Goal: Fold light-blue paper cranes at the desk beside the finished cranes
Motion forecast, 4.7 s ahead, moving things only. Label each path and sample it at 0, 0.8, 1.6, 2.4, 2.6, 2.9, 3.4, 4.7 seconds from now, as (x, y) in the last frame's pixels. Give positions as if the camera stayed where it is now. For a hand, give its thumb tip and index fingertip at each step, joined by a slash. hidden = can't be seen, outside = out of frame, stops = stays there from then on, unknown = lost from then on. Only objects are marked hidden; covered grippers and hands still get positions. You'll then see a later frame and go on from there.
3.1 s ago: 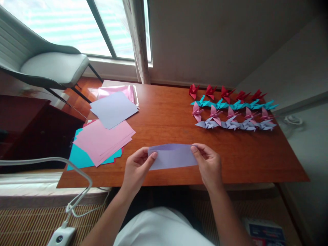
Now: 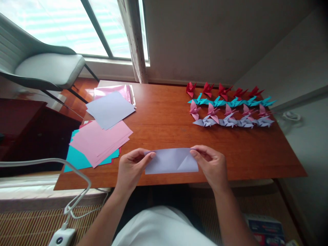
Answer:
light-blue creased origami paper: (172, 161) (171, 161) (171, 157) (168, 148) (168, 143) (169, 143) stops
left hand: (155, 153)/(152, 158) (155, 155)/(154, 158) (157, 149)/(155, 151) (156, 141)/(154, 145) (156, 136)/(155, 140) (157, 136)/(155, 138) (157, 136)/(160, 133) (168, 145)/(168, 143)
right hand: (191, 151)/(190, 151) (192, 151)/(191, 152) (189, 148)/(189, 147) (184, 140)/(183, 143) (182, 136)/(181, 138) (182, 135)/(181, 138) (181, 136)/(177, 134) (172, 143)/(171, 143)

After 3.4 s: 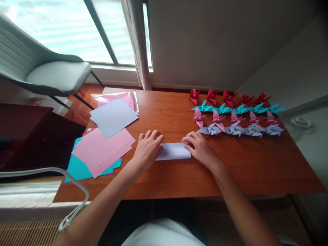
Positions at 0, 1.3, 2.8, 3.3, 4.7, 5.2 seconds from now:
left hand: (160, 145)/(163, 142) (172, 155)/(172, 152) (164, 159)/(170, 151) (155, 172)/(162, 156) (175, 185)/(170, 162) (171, 184)/(164, 161)
right hand: (185, 145)/(182, 143) (176, 152)/(175, 153) (177, 155)/(178, 155) (177, 155)/(178, 156) (189, 156)/(189, 156) (189, 155)/(189, 156)

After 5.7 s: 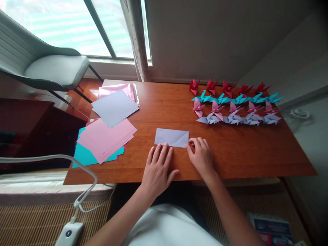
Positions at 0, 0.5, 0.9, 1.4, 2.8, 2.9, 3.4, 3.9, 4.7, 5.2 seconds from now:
light-blue creased origami paper: (172, 138) (172, 138) (173, 141) (163, 148) (174, 160) (175, 160) (176, 162) (176, 154) (174, 165) (174, 160)
left hand: (178, 170)/(173, 149) (175, 169)/(172, 149) (167, 162)/(167, 151) (163, 152)/(161, 142) (158, 162)/(166, 149) (161, 162)/(166, 150) (165, 161)/(168, 157) (154, 162)/(161, 151) (165, 175)/(169, 160) (164, 169)/(167, 164)
right hand: (187, 144)/(189, 144) (189, 134)/(186, 130) (189, 145)/(188, 142) (171, 172)/(166, 171) (185, 152)/(180, 152) (186, 152)/(181, 152) (187, 158)/(183, 153) (187, 155)/(184, 152) (187, 156)/(181, 153) (193, 150)/(188, 143)

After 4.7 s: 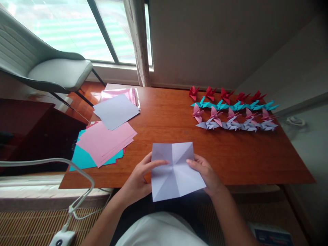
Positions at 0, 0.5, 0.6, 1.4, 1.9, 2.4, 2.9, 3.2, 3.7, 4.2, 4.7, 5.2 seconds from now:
light-blue creased origami paper: (174, 169) (174, 164) (173, 163) (173, 153) (171, 159) (172, 160) (173, 163) (173, 165) (173, 165) (176, 167) stops
left hand: (165, 180)/(169, 165) (164, 174)/(167, 169) (163, 173)/(166, 167) (164, 162)/(164, 160) (163, 160)/(159, 150) (161, 159)/(160, 161) (162, 161)/(161, 163) (162, 161)/(161, 163) (162, 161)/(160, 164) (162, 162)/(161, 165) stops
right hand: (187, 161)/(181, 158) (193, 155)/(188, 148) (193, 156)/(191, 145) (189, 160)/(188, 162) (188, 163)/(190, 162) (191, 156)/(190, 147) (190, 154)/(191, 155) (191, 155)/(190, 156) (191, 155)/(191, 155) (195, 156)/(194, 158) stops

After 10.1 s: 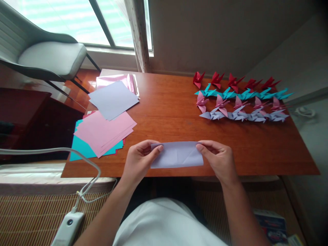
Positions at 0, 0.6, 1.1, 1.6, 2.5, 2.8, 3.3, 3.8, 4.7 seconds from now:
light-blue creased origami paper: (177, 154) (177, 142) (177, 138) (178, 138) (176, 138) (176, 137) (176, 137) (176, 138) (174, 139)
left hand: (165, 148)/(162, 148) (164, 137)/(164, 138) (163, 133)/(164, 132) (165, 133)/(170, 128) (173, 137)/(175, 137) (174, 143)/(176, 138) (176, 146)/(177, 136) (174, 146)/(177, 135) (153, 153)/(162, 138)
right hand: (196, 146)/(196, 144) (192, 135)/(191, 136) (189, 132)/(189, 134) (188, 133)/(186, 129) (179, 134)/(179, 134) (179, 138)/(178, 134) (179, 142)/(178, 134) (198, 145)/(192, 137) (182, 146)/(176, 136)

